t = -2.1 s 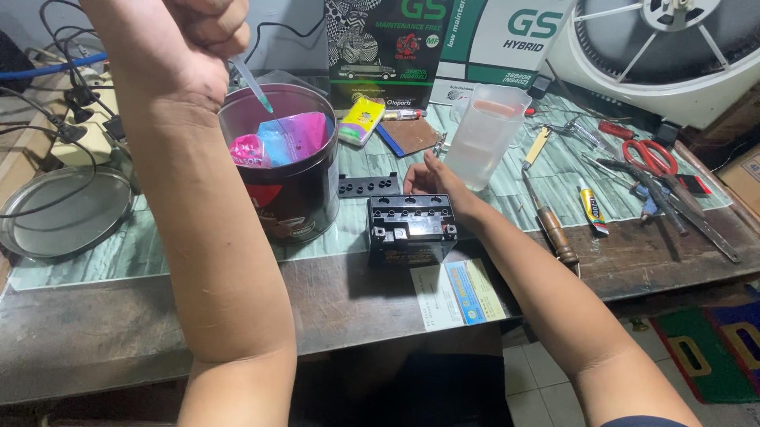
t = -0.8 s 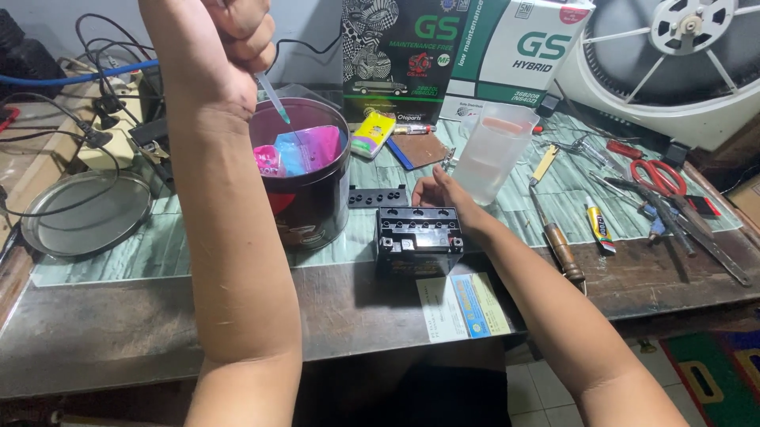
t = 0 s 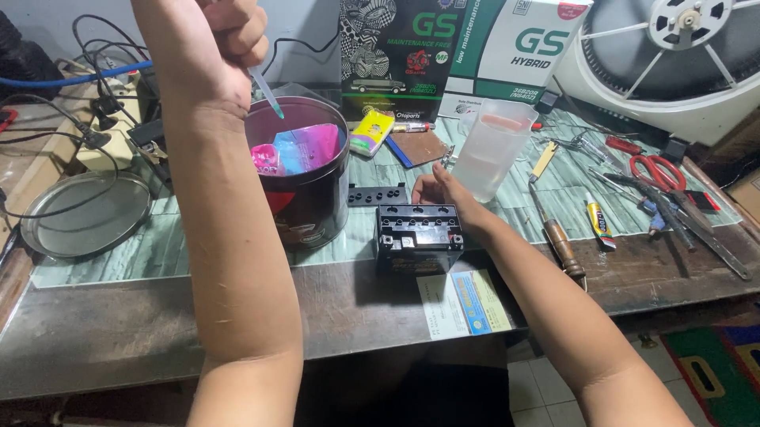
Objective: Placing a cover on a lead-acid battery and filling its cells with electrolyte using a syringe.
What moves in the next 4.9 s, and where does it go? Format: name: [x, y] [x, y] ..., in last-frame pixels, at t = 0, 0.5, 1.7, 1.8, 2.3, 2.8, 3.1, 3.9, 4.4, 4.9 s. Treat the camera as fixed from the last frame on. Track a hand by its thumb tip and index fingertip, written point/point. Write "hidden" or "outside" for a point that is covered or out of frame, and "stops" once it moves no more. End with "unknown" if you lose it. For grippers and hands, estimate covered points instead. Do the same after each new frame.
small clear syringe with green needle hub: [253, 70] [254, 73] [270, 63] [272, 62] [283, 60] [494, 115] [515, 136] [490, 156] [484, 158] [471, 165]
left hand: outside/[190, 9] outside/[208, 11] unknown
right hand: [438, 162]/[416, 203] [437, 162]/[415, 202] [432, 163]/[415, 202] [433, 163]/[415, 202] [435, 162]/[416, 204] [507, 143]/[476, 143] [522, 164]/[497, 128] [478, 164]/[479, 177] [473, 161]/[473, 170] [456, 184]/[458, 186]

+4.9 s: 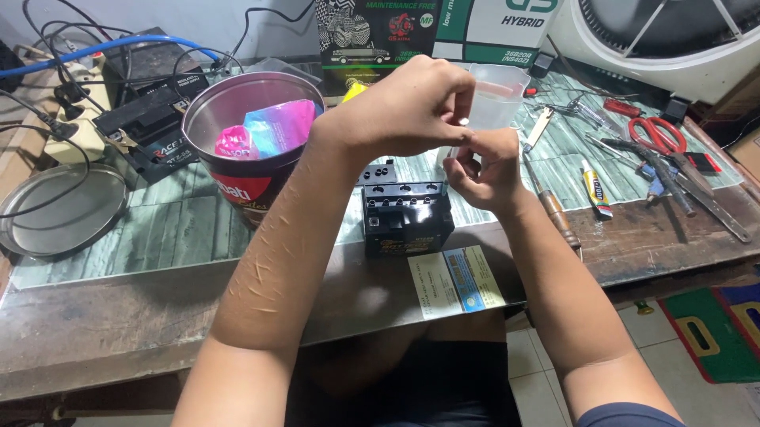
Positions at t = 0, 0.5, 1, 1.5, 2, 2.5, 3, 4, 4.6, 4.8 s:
small clear syringe with green needle hub: [460, 138] [474, 149] [459, 147] [456, 150] [461, 153] [457, 160] [457, 161] [460, 156] stops
left hand: [463, 131]/[454, 124] [471, 155]/[463, 142] [480, 188]/[479, 139] [469, 172]/[444, 178] [466, 175]/[455, 181] [467, 166]/[447, 181] [468, 169]/[448, 183] stops
right hand: [445, 159]/[447, 161] [484, 138]/[472, 139] [467, 154]/[481, 134] [471, 141]/[479, 134] [475, 129]/[488, 136] [481, 127]/[496, 110] [480, 114]/[498, 96] [487, 86]/[527, 75] [489, 69]/[538, 51] [486, 73]/[519, 44]

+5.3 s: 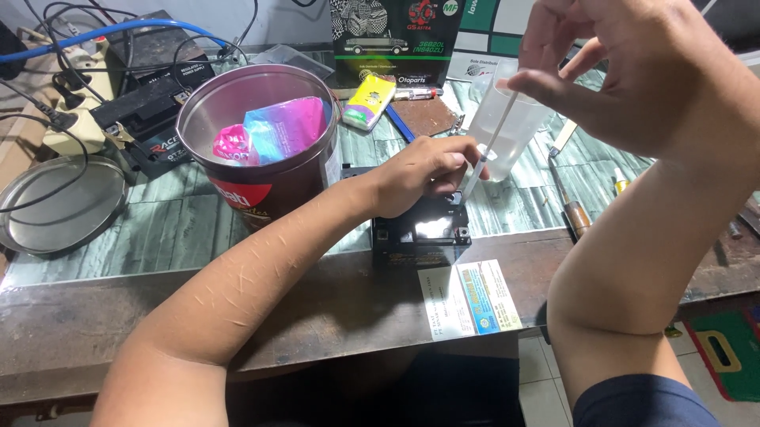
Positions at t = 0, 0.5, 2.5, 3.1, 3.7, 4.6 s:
small clear syringe with green needle hub: [481, 164] [477, 122] [188, 36] [347, 101] [457, 145] [419, 159]
left hand: [462, 159]/[481, 182] [481, 145]/[469, 157] outside [278, 5]/[294, 32] [497, 159]/[500, 70] [440, 173]/[442, 146]
right hand: [509, 87]/[535, 69] [473, 60]/[494, 34] outside [493, 75]/[486, 3] [466, 135]/[485, 135] [433, 150]/[446, 148]

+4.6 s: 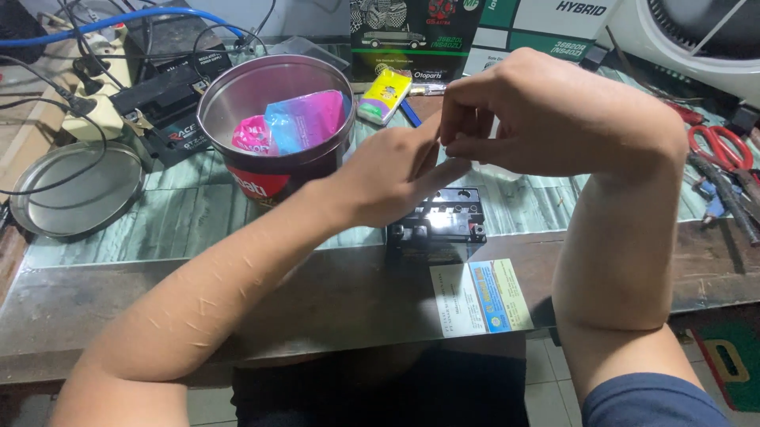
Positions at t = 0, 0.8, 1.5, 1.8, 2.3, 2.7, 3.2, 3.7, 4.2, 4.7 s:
left hand: [461, 169]/[462, 142] [441, 177]/[442, 175] [442, 181]/[443, 178] [442, 179]/[439, 182] [442, 181]/[445, 180] [443, 182]/[447, 177] [445, 183]/[446, 179] [444, 182]/[447, 176] [444, 180]/[442, 182] [444, 184]/[444, 186]
right hand: [455, 146]/[468, 145] [442, 155]/[465, 150] [453, 138]/[465, 139] [460, 134]/[466, 130] [469, 130]/[472, 107] [472, 110]/[476, 91] [478, 101]/[493, 77] [479, 86]/[499, 63] [479, 82]/[506, 41] [455, 124]/[476, 61]

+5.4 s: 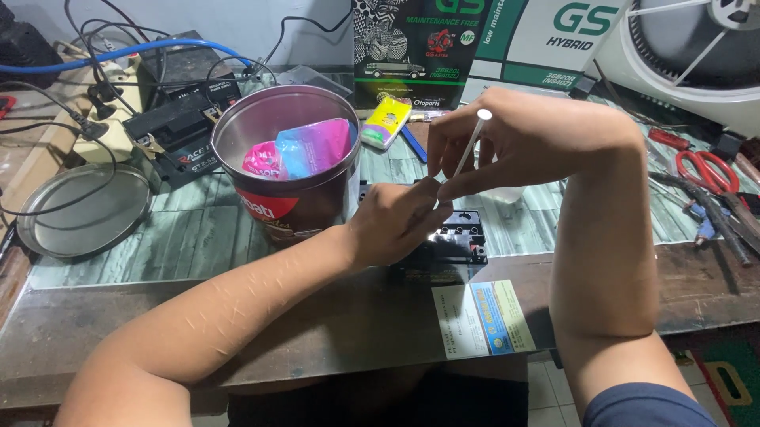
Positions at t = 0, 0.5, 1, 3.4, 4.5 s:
small clear syringe with green needle hub: [452, 183] [453, 182] [455, 177] [391, 27] [392, 49]
left hand: [446, 211]/[441, 200] [419, 201]/[409, 188] [405, 235]/[405, 204] [405, 235]/[412, 206] [408, 237]/[416, 218]
right hand: [438, 201]/[440, 180] [444, 202]/[444, 191] [449, 192]/[451, 188] outside/[492, 20] outside/[428, 36]

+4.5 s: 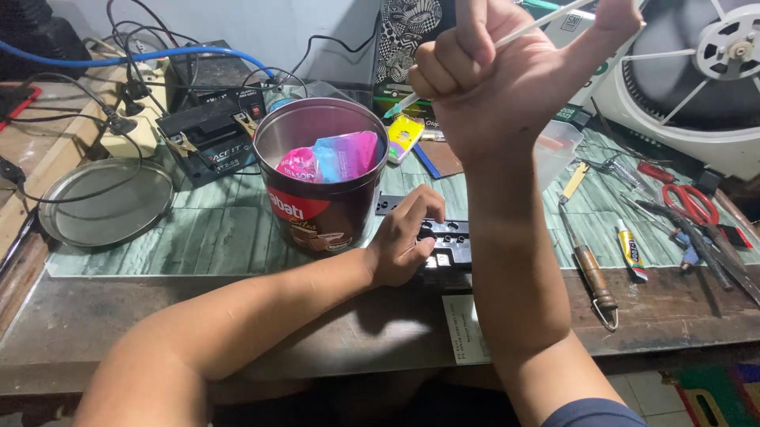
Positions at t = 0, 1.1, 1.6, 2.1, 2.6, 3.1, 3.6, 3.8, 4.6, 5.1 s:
small clear syringe with green needle hub: [457, 69] [418, 80] [398, 85] [524, 99] [519, 197] [492, 204] [483, 200] [479, 205] stops
left hand: [430, 241]/[437, 224] [430, 239]/[437, 222] [433, 236]/[441, 222] [422, 230]/[434, 211] [422, 220]/[434, 215] [428, 216]/[436, 214] [474, 212]/[470, 208] [476, 213]/[470, 216] [469, 207]/[464, 218] [470, 205]/[463, 218]
right hand: [626, 12]/[486, 61] [420, 45]/[407, 74] [393, 78]/[387, 68] [733, 68]/[644, 113] [549, 174]/[542, 181] [507, 185]/[491, 193] [498, 179]/[485, 182] [492, 183]/[481, 183] [490, 184]/[502, 183] [494, 178]/[503, 162]

